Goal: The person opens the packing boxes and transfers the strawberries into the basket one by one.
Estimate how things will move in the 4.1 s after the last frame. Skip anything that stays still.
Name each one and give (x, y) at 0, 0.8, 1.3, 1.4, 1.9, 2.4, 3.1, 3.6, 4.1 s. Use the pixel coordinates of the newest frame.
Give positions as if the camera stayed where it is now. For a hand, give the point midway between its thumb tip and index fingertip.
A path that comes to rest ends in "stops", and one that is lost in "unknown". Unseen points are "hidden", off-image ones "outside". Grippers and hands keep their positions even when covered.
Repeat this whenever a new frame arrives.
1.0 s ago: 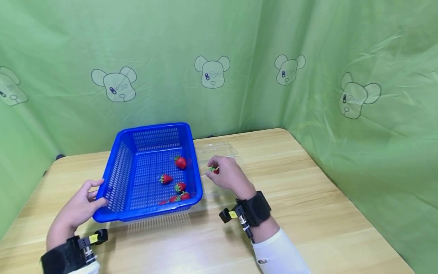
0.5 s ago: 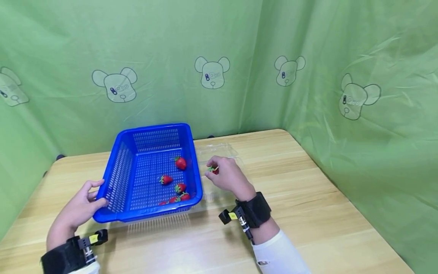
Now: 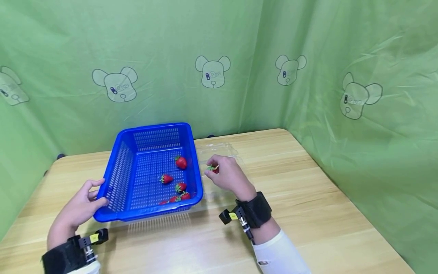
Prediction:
red strawberry with green leaves: (214, 169) (209, 171) (207, 172) (207, 172) (203, 173) (201, 174) (193, 178) (192, 178) (185, 193)
right hand: (216, 169) (212, 171) (209, 171) (209, 171) (206, 171) (203, 173) (196, 177) (195, 177) unknown

